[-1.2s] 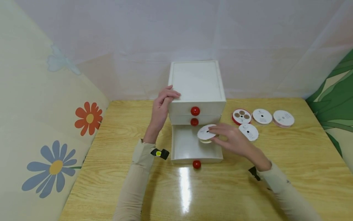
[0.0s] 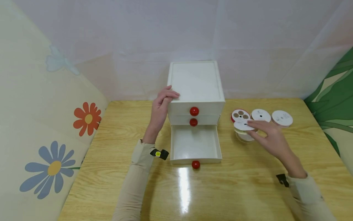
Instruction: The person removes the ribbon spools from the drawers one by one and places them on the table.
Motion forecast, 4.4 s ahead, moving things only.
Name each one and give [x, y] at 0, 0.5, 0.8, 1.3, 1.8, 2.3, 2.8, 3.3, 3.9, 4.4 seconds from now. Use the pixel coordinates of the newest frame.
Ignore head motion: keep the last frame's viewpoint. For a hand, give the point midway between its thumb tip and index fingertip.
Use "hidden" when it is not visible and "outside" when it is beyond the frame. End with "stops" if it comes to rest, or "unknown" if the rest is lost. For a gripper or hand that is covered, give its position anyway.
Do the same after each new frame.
white spool of pale yellow ribbon: [244, 126] [257, 127] [263, 129] [266, 130] [264, 132] stops
right hand: [241, 129] [255, 129] [261, 128] [263, 131] [259, 136] [248, 133] [217, 148] [198, 168] [188, 168] [187, 165]

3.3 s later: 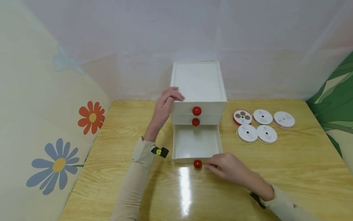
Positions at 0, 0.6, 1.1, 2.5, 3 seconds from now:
white drawer with red knob: [197, 145] [197, 144] [197, 143] [196, 128] [196, 127]
right hand: [200, 167] [190, 167] [189, 164] [187, 135] [187, 133]

